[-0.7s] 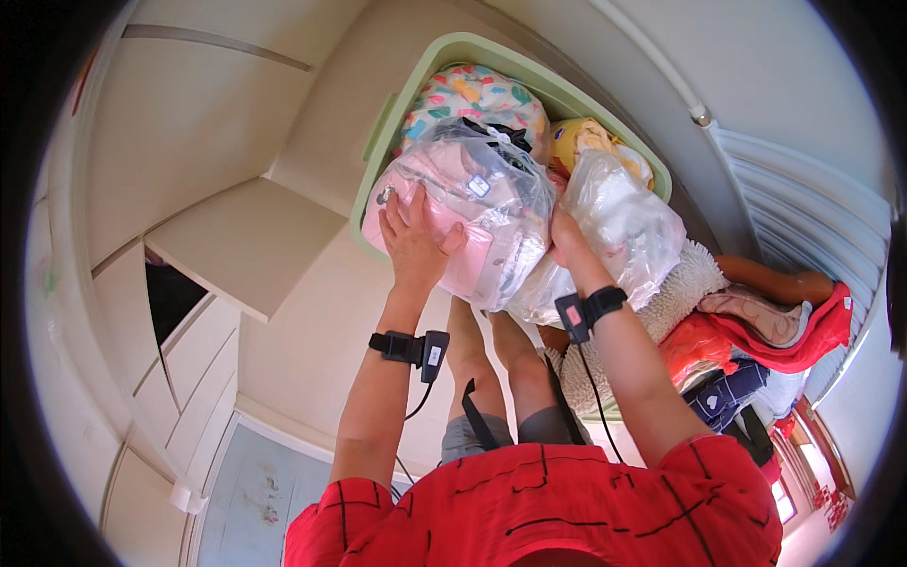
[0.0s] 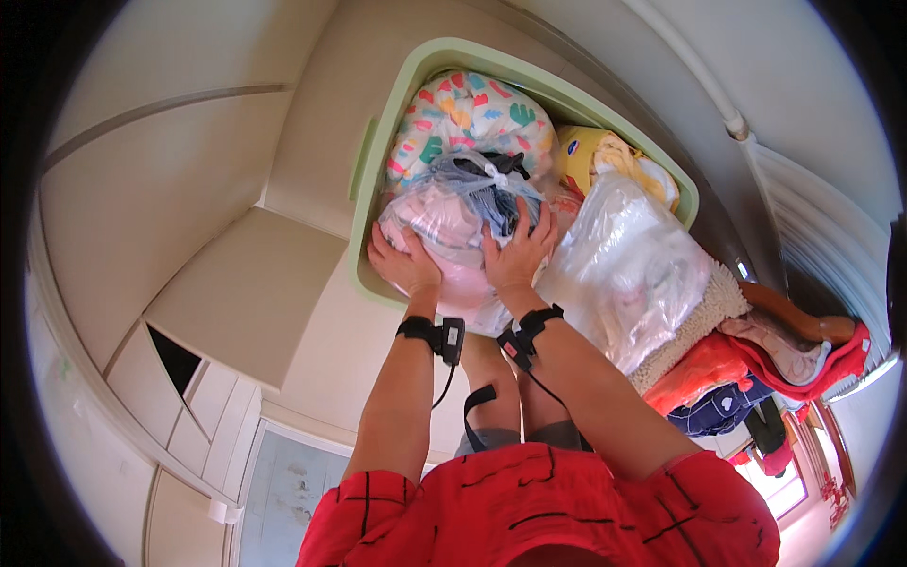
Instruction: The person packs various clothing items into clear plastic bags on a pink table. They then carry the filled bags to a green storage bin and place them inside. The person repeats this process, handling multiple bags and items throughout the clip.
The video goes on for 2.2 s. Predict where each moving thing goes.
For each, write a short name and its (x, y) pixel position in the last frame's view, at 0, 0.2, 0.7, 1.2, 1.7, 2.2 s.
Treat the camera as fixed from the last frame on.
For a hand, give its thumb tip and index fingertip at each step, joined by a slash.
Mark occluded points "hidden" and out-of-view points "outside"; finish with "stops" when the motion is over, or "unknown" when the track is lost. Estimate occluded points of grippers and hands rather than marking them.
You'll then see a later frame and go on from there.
clear bag of pink and dark clothes: (462, 234) (459, 232) (455, 222) (452, 210) (445, 203) (436, 207)
left hand: (407, 228)/(374, 225) (405, 236)/(372, 227) (468, 200)/(450, 164) (456, 188)/(446, 157) (431, 163)/(424, 136) (456, 212)/(431, 162)
right hand: (487, 230)/(522, 201) (484, 235)/(523, 205) (477, 225)/(516, 192) (467, 218)/(504, 189) (542, 312)/(583, 270) (649, 309)/(664, 292)

